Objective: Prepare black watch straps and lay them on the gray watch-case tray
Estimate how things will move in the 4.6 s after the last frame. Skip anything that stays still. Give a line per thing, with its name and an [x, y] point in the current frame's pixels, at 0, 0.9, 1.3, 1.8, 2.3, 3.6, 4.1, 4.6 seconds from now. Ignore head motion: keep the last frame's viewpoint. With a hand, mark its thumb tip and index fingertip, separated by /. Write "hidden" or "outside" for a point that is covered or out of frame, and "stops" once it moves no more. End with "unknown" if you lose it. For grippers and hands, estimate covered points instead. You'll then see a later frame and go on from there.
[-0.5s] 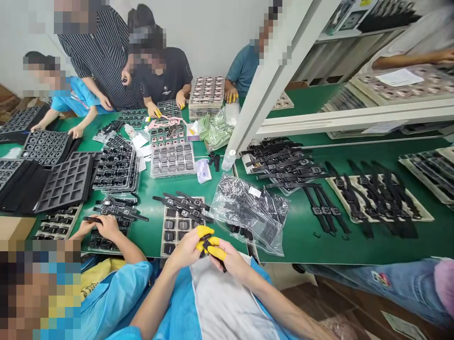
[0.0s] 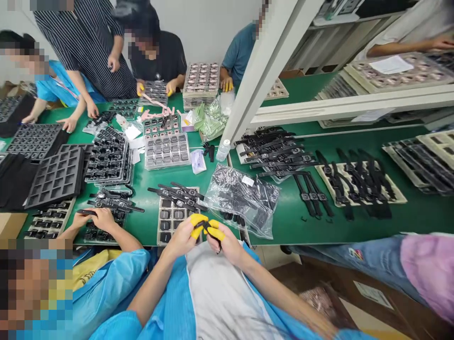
black watch strap: [210, 232] [209, 238] [207, 236] [203, 230] [201, 228] [169, 202] stops
left hand: [196, 231]/[208, 220] [200, 235]/[207, 223] [194, 221]/[191, 217] [194, 230]/[207, 219] [196, 230]/[205, 219] [155, 201]/[157, 197] [193, 218]/[193, 216] [190, 216]/[190, 216]
right hand: [207, 228]/[211, 237] [205, 231]/[211, 235] [203, 230]/[205, 239] [199, 231]/[201, 236] [202, 227]/[205, 231] [236, 210]/[239, 207] [235, 212]/[237, 207] [235, 206]/[235, 211]

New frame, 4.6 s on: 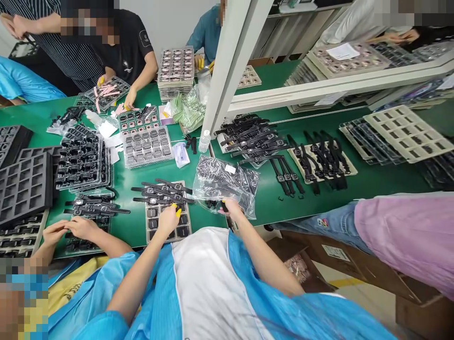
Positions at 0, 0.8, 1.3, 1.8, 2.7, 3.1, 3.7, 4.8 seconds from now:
black watch strap: [227, 212] [200, 235] [200, 231] [199, 225] [192, 225] [191, 226] [193, 224] [194, 221]
left hand: [177, 212]/[177, 211] [184, 230]/[198, 218] [188, 227]/[196, 215] [189, 224]/[191, 215] [186, 225]/[192, 213] [184, 227]/[195, 215] [186, 226]/[196, 214] [183, 225]/[190, 213]
right hand: [220, 196]/[220, 201] [192, 229]/[197, 235] [196, 222]/[199, 228] [196, 220]/[198, 226] [192, 222]/[195, 224] [193, 226]/[197, 228] [194, 224]/[199, 227] [195, 220]/[197, 227]

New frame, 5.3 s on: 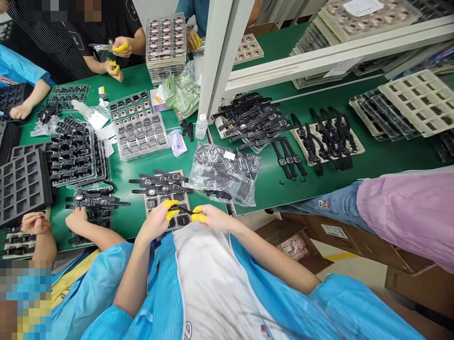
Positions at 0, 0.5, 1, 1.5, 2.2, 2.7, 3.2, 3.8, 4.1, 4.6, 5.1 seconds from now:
black watch strap: [182, 210] [179, 204] [178, 199] stops
black watch strap: hidden hidden [210, 192] [224, 186] [199, 223] [199, 222] [200, 222] [181, 219] [191, 219] [187, 222] [189, 225]
left hand: [171, 212]/[178, 204] [162, 207]/[165, 206] [164, 205]/[165, 202] [165, 205]/[165, 204] [187, 218]/[198, 207] [188, 218]/[196, 206] [190, 220]/[195, 209] [170, 203]/[169, 199] [183, 211]/[187, 200] [186, 221]/[196, 205] [191, 227]/[193, 219]
right hand: [188, 219]/[195, 221] [201, 210]/[199, 210] [212, 199]/[213, 201] [227, 185]/[227, 185] [192, 218]/[196, 224] [197, 215]/[201, 218] [195, 215]/[201, 220] [192, 220]/[197, 228] [191, 216]/[196, 220] [194, 217]/[199, 220] [193, 222]/[199, 222]

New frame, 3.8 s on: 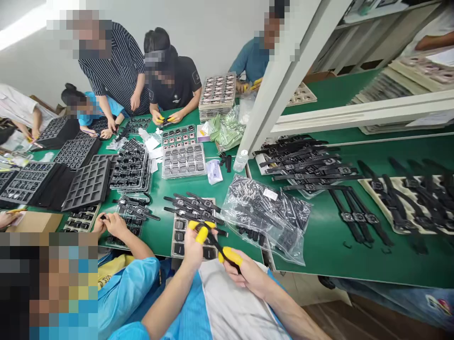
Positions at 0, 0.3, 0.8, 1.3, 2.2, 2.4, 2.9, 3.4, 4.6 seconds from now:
black watch strap: [217, 246] [227, 251] [221, 254] [221, 258] [208, 248] [200, 233] [194, 225] stops
black watch strap: hidden hidden hidden hidden hidden hidden hidden [252, 213] [228, 258]
left hand: [204, 226]/[203, 222] [215, 239]/[221, 229] [216, 251]/[229, 237] [220, 260]/[223, 251] [202, 245]/[208, 237] [185, 231]/[189, 232] [181, 227]/[181, 225] [180, 225]/[181, 226] [210, 248]/[222, 238]
right hand: [224, 252]/[228, 263] [225, 247]/[228, 254] [227, 250]/[230, 256] [224, 254]/[230, 258] [219, 251]/[219, 256] [217, 241]/[218, 245] [222, 240]/[222, 237] [244, 213]/[250, 212] [222, 251]/[225, 257]

